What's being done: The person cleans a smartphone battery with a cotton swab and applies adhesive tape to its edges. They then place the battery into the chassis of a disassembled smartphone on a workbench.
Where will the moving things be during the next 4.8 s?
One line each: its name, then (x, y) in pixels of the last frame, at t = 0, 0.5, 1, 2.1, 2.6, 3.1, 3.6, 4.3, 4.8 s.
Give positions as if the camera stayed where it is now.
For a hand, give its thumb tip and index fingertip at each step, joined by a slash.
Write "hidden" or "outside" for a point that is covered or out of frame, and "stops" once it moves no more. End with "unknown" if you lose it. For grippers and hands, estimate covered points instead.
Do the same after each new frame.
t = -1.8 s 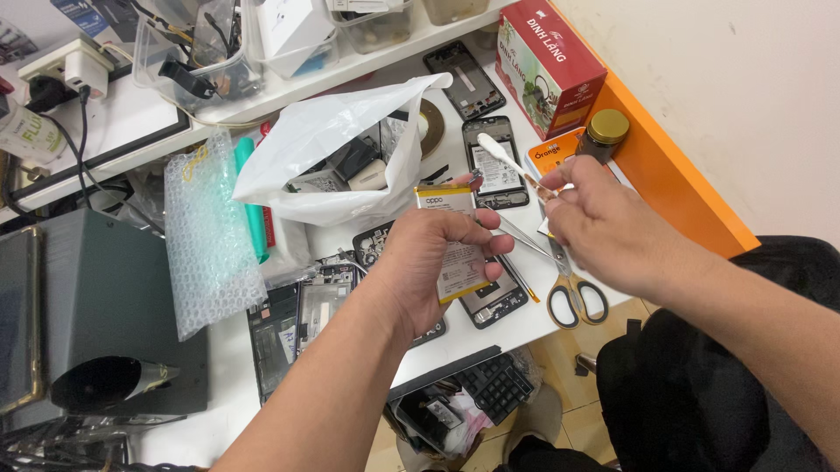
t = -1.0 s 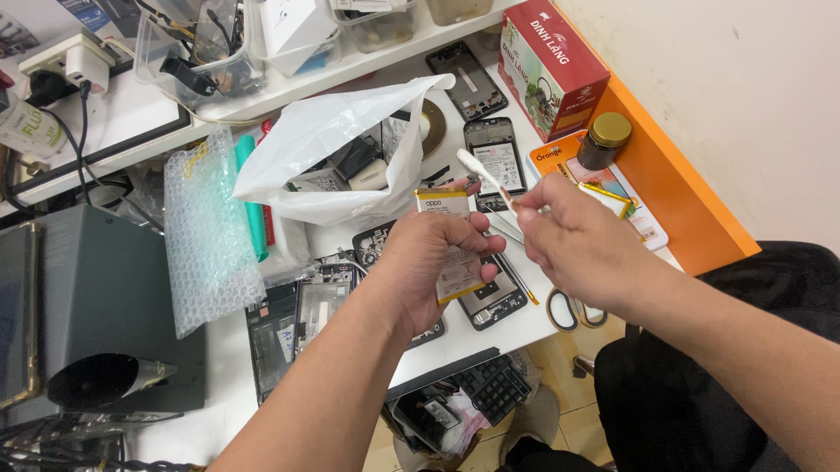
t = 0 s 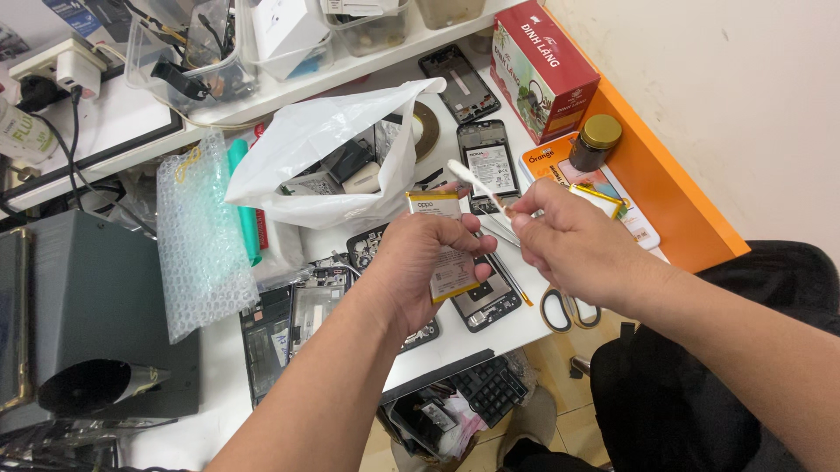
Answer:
white toothbrush with taped handle: (511, 218) (527, 181) (541, 182) (509, 204) (545, 176) (549, 192) (556, 188) (553, 194) (564, 192)
left hand: (471, 242)/(455, 184) (466, 254)/(458, 188) (466, 253)/(462, 191) (398, 177)/(485, 199) (368, 153)/(475, 184) (397, 156)/(478, 185) (399, 162)/(478, 191) stops
right hand: (512, 220)/(513, 230) (536, 186)/(534, 207) (538, 178)/(543, 201) (519, 207)/(528, 214) (556, 182)/(566, 188) (563, 196)/(572, 204) (570, 196)/(578, 206) (562, 198)/(570, 208) (572, 193)/(583, 201)

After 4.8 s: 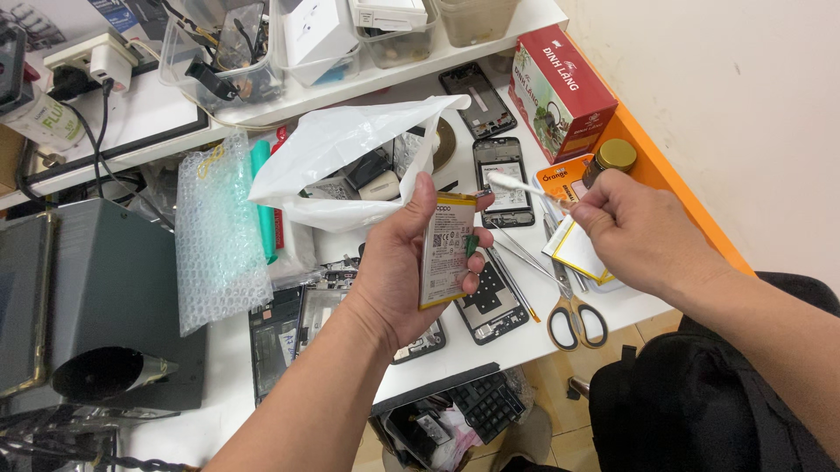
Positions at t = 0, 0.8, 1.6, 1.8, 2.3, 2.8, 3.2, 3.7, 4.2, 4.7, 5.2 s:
yellow-edged OPPO phone battery: (448, 249) (483, 225) (485, 230) (486, 231) (489, 238) (496, 245) (501, 253) (501, 257) (507, 254) (506, 252) (495, 255)
white toothbrush with taped handle: (570, 206) (565, 223) (576, 231) (577, 233) (605, 149) (583, 129) (595, 131) (590, 151) (618, 146) (599, 136) (581, 192)
left hand: (417, 171)/(491, 202) (448, 210)/(465, 194) (446, 210)/(474, 197) (446, 211)/(471, 199) (461, 219)/(481, 214) (490, 251)/(491, 218) (494, 258)/(496, 227) (496, 261)/(499, 230) (502, 258)/(503, 226) (499, 255)/(501, 224) (462, 229)/(484, 230)
right hand: (578, 207)/(588, 216) (562, 223)/(588, 227) (579, 230)/(586, 238) (579, 234)/(581, 246) (586, 170)/(570, 167) (536, 169)/(533, 166) (550, 152)/(548, 147) (541, 186)/(547, 187) (565, 156)/(573, 155) (554, 148)/(559, 146) (572, 206)/(555, 212)

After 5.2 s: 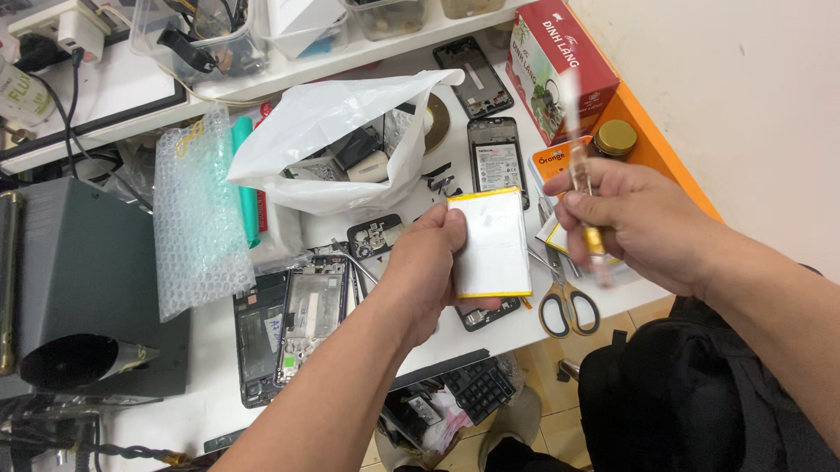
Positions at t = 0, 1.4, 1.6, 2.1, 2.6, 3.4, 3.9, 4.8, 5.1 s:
yellow-edged OPPO phone battery: (491, 244) (478, 214) (476, 219) (474, 233) (493, 261) (477, 256) (465, 251) (460, 256) (459, 259)
white toothbrush with taped handle: (583, 181) (546, 182) (558, 180) (566, 189) (581, 171) (560, 193) (552, 217) (568, 203) (522, 246)
left hand: (457, 217)/(480, 218) (425, 162)/(514, 176) (421, 180)/(499, 188) (491, 213)/(491, 205) (522, 243)/(527, 219) (491, 231)/(504, 184) (476, 226)/(494, 209) (473, 241)/(476, 184) (471, 252)/(469, 191)
right hand: (573, 195)/(554, 200) (512, 213)/(508, 217) (523, 202)/(523, 213) (522, 220)/(530, 217) (541, 189)/(540, 201) (574, 191)/(562, 225) (561, 225)/(558, 237) (575, 212)/(582, 220) (538, 267)/(539, 256)

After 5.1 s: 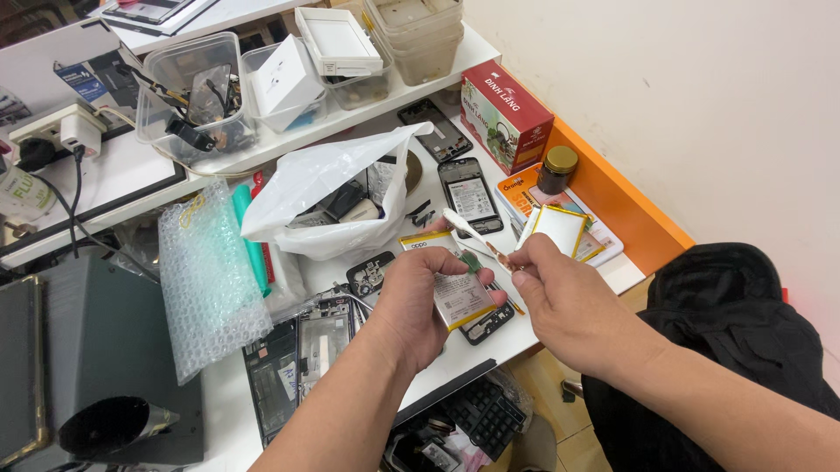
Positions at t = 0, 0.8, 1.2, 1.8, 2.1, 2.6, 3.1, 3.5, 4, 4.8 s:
yellow-edged OPPO phone battery: (449, 278) (440, 284) (441, 287) (445, 285) (447, 283) (453, 281) (445, 283) (445, 285) (449, 302) (452, 298)
white toothbrush with taped handle: (503, 260) (493, 258) (507, 256) (509, 257) (509, 258) (522, 248) (508, 257) (521, 264) (518, 260) (527, 233)
left hand: (458, 268)/(449, 219) (445, 274)/(438, 228) (445, 273)/(450, 230) (447, 270)/(454, 233) (450, 267)/(459, 229) (456, 266)/(460, 228) (448, 268)/(452, 230) (450, 270)/(458, 236) (456, 286)/(461, 261) (460, 291)/(463, 252)
right hand: (519, 275)/(520, 267) (508, 270)/(508, 264) (515, 262)/(517, 257) (517, 266)/(518, 263) (523, 271)/(525, 271) (531, 257)/(532, 258) (524, 269)/(523, 265) (529, 272)/(531, 268) (525, 259)/(533, 276) (530, 231)/(538, 247)

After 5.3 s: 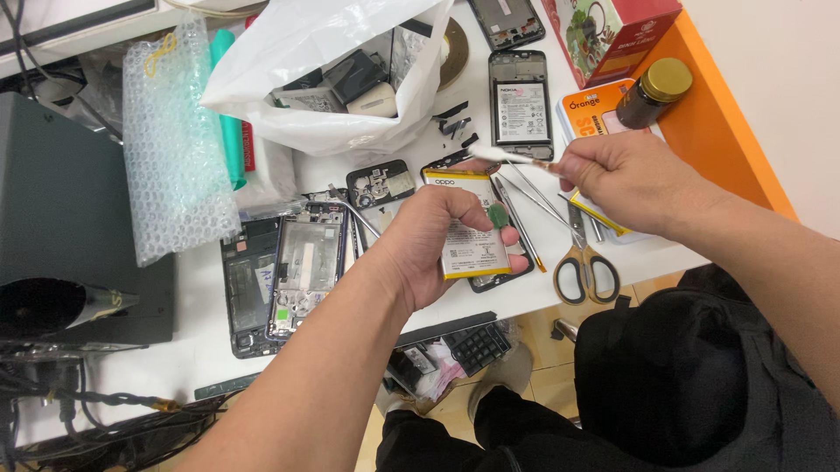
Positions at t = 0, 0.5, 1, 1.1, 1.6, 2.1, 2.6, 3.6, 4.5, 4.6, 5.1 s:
yellow-edged OPPO phone battery: (467, 226) (465, 220) (489, 229) (493, 230) (494, 234) (495, 244) (458, 242) (427, 232) (485, 225) (483, 226) (478, 226)
white toothbrush with taped handle: (554, 168) (538, 175) (529, 190) (539, 189) (562, 162) (560, 162) (608, 149) (590, 139) stops
left hand: (483, 221)/(498, 164) (436, 152)/(503, 174) (436, 154)/(478, 166) (465, 167)/(492, 184) (521, 208)/(506, 188) (525, 225)/(514, 206) (464, 228)/(451, 208) (412, 228)/(401, 223) (452, 246)/(444, 226) (449, 244)/(444, 225) (470, 243)/(443, 228)
right hand: (559, 166)/(564, 193) (512, 188)/(504, 200) (491, 216)/(498, 222) (512, 180)/(507, 213) (533, 169)/(533, 188) (529, 185)/(537, 204) (600, 161)/(602, 132) (515, 209)/(524, 218) (502, 222)/(512, 207) (498, 223)/(509, 209) (505, 215)/(502, 213)

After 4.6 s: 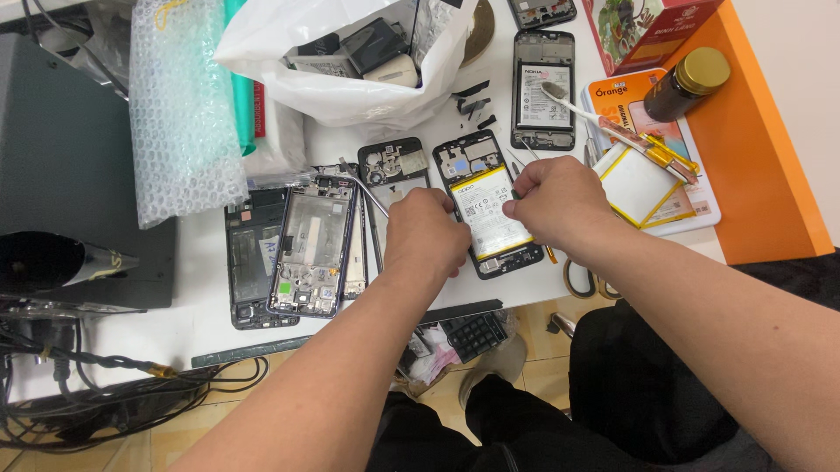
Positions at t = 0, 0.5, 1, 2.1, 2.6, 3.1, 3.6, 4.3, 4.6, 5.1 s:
yellow-edged OPPO phone battery: (492, 214) (487, 213) (487, 207) (475, 209) (475, 209) (475, 209) (475, 209) (502, 196) (509, 215) (503, 207)
brown adhesive tape roll: (475, 31) (475, 31) (475, 31) (430, 6) outside (570, 128) (363, 222) (349, 223) (349, 223) (342, 223)
left hand: (454, 230)/(451, 210) (477, 230)/(450, 213) (471, 231)/(442, 202) (432, 66)/(431, 31) (483, 25)/outside (571, 200)/(549, 128) (395, 284)/(402, 238) (478, 191)/(478, 190) (488, 189)/(488, 187) (411, 213)/(390, 183)
right hand: (506, 212)/(520, 198) (514, 204)/(512, 202) (518, 201)/(517, 200) (558, 188)/(544, 188) (539, 194)/(523, 194) (549, 121)/(508, 120) (523, 198)/(532, 197) (516, 206)/(500, 203) (491, 221)/(477, 221) (515, 195)/(516, 194)

